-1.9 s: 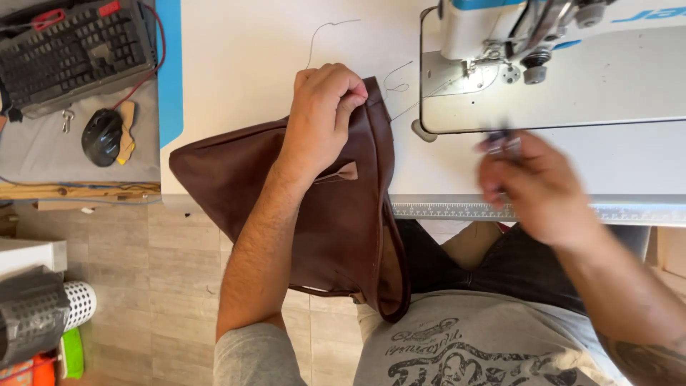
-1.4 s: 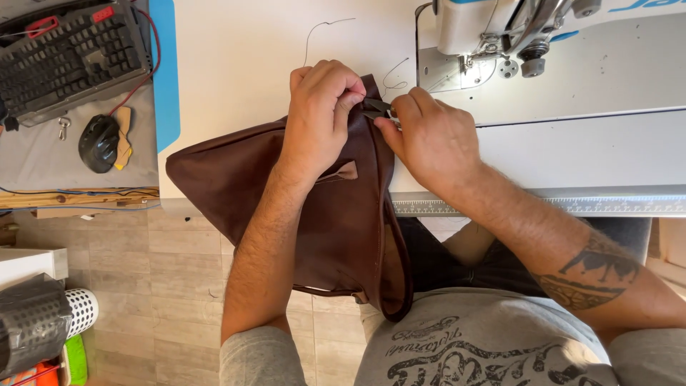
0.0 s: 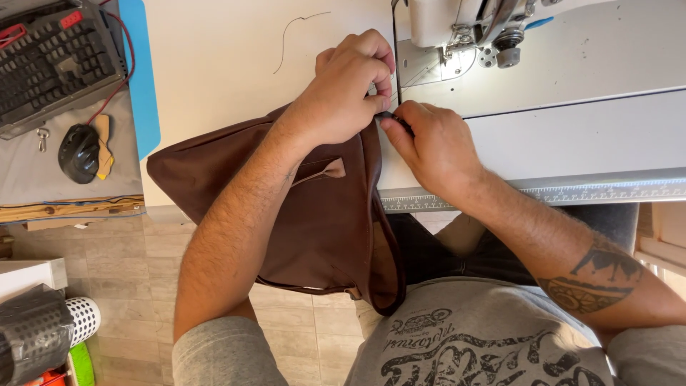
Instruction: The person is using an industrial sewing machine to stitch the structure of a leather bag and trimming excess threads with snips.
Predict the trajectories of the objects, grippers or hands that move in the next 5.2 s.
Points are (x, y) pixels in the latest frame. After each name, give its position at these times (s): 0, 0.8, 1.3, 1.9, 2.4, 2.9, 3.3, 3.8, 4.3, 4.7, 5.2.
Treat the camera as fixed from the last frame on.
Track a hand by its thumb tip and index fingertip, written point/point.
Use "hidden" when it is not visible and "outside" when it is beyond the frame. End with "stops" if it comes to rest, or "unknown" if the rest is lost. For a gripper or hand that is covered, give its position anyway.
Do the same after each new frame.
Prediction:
brown leather tote bag: (295, 198) (293, 195) (290, 199) (289, 199) (286, 203) (286, 203) (286, 203) (285, 200) (304, 275) outside outside
metal thread snips: (394, 118) (430, 147) (403, 121) (390, 121) (417, 161) (408, 127) (377, 108) (429, 156) (383, 219) outside outside
left hand: (378, 99)/(381, 110) (362, 91)/(360, 107) (348, 107)/(359, 110) (340, 95)/(351, 117) (369, 103)/(360, 78) (352, 75)/(338, 85) (353, 75)/(338, 85) (336, 123)/(355, 69) (333, 202)/(324, 210) outside outside
right hand: (385, 123)/(403, 130) (422, 149)/(429, 145) (392, 128)/(419, 123) (378, 128)/(410, 120) (408, 162)/(429, 158) (397, 132)/(414, 128) (364, 112)/(378, 111) (436, 151)/(413, 165) (350, 232)/(357, 228) outside outside

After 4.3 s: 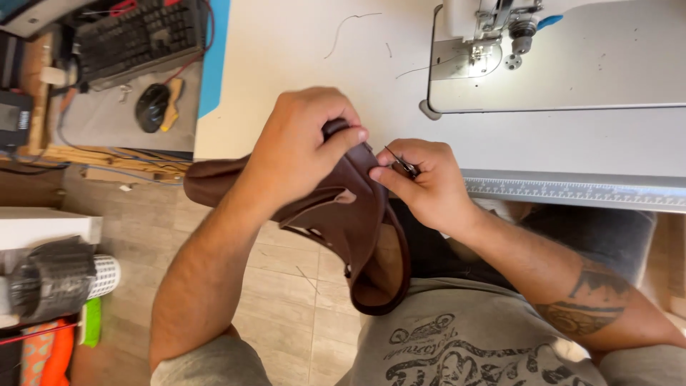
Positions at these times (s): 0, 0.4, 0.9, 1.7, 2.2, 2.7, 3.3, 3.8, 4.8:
brown leather tote bag: (327, 209) (329, 318) (422, 338) (453, 339) (453, 334) (452, 316) (491, 293) (495, 289) (483, 291)
metal thread snips: (404, 165) (430, 244) (510, 347) (492, 329) (511, 332) (475, 322) (443, 328) (440, 313) (485, 306)
left hand: (366, 132)/(358, 137) (293, 285)/(298, 292) (406, 352)/(394, 320) (431, 344)/(424, 333) (442, 346)/(437, 330) (396, 329)/(399, 324) (410, 338)/(407, 329) (414, 330)/(414, 322) (442, 332)/(429, 323)
right hand: (374, 171)/(381, 171) (375, 278)/(377, 272) (440, 345)/(448, 315) (479, 332)/(497, 295) (493, 342)/(514, 295) (460, 341)/(478, 296) (441, 348)/(465, 307) (442, 328)/(468, 298) (493, 331)/(468, 307)

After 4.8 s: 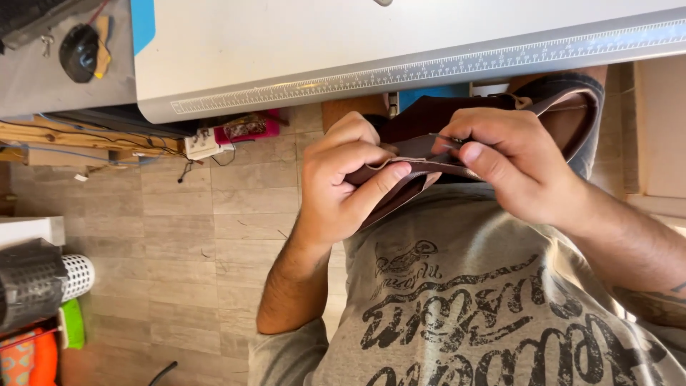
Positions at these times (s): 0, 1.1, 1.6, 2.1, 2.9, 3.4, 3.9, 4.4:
brown leather tote bag: (450, 139) (444, 140) (442, 141) (442, 141) (447, 142) (447, 158) (450, 155) (461, 155)
metal thread snips: (452, 142) (438, 173) (437, 174) (442, 176) (476, 190) (449, 255) (435, 253) (437, 243)
left hand: (409, 163)/(397, 167) (414, 176)/(403, 176) (417, 182)/(407, 176) (413, 181)/(404, 177) (401, 194)/(391, 183) (380, 232)/(367, 220) (356, 210)/(361, 236) (201, 164)/(194, 150)
right hand: (462, 156)/(436, 156) (434, 183)/(435, 176) (439, 177)/(439, 177) (429, 188)/(431, 175) (450, 201)/(449, 185) (435, 209)/(443, 220) (416, 220)/(428, 222) (433, 239)/(417, 226)

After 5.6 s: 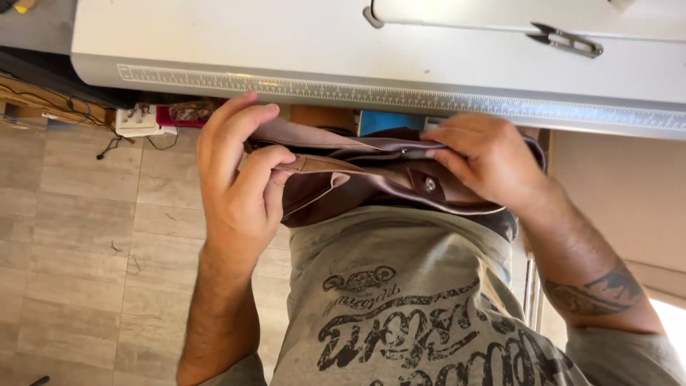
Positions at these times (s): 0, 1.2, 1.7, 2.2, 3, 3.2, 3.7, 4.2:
brown leather tote bag: (386, 177) (365, 165) (341, 132) (266, 32) (267, 27) (260, 20) (246, 16) (247, 23)
left hand: (283, 154)/(287, 156) (299, 162)/(310, 183) (214, 103)/(238, 109) unknown
right hand: (430, 154)/(427, 133) (551, 127)/(534, 113) (438, 104)/(433, 109) (331, 110)/(334, 117) (359, 114)/(365, 125) (352, 122)/(366, 133) (375, 6)/(362, 0) outside/(359, 1)

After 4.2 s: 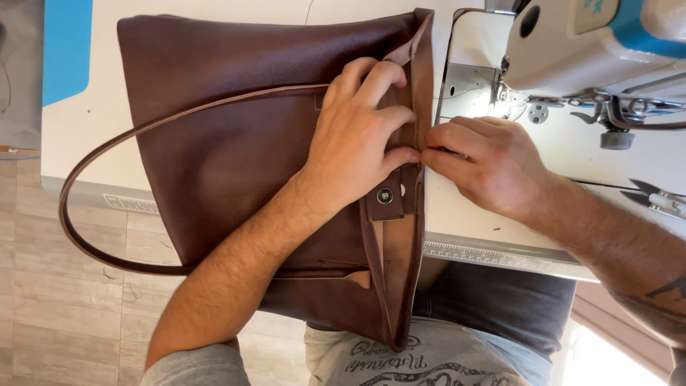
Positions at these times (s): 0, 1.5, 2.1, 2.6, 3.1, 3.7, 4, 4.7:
brown leather tote bag: (279, 172) (297, 176) (296, 169) (293, 173) (294, 170) (293, 164) (293, 166) (295, 160)
left hand: (417, 160)/(404, 124) (422, 162)/(419, 152) (424, 148)/(420, 153) (431, 150)/(420, 149) (432, 150)/(423, 149) (433, 154)/(422, 151) (423, 142)/(415, 158) (414, 137)/(416, 143)
right hand: (433, 140)/(429, 156) (421, 204)/(433, 179) (426, 202)/(430, 176) (441, 188)/(446, 182) (451, 207)/(455, 195) (450, 185)/(440, 167) (453, 177)/(441, 168) (461, 173)/(436, 171)

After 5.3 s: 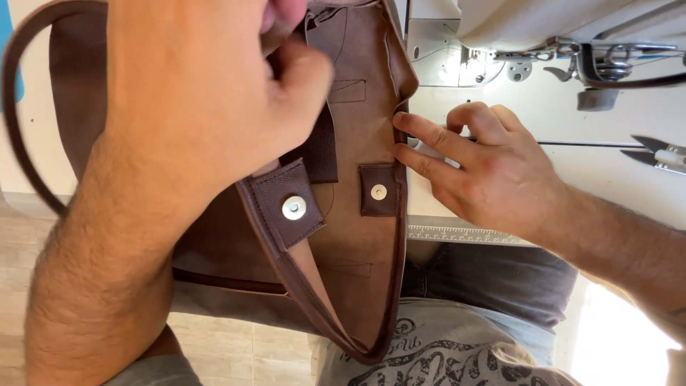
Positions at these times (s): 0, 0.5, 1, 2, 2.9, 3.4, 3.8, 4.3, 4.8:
brown leather tote bag: (257, 172) (258, 173) (249, 175) (251, 165) (277, 241) outside outside (245, 227) (251, 187)
right hand: (425, 159)/(402, 149) (426, 162)/(402, 150) (427, 165)/(403, 153) (423, 166)/(404, 150) (440, 204)/(420, 183) outside (286, 368)/(294, 382) (409, 249)/(401, 234) (427, 208)/(428, 183)

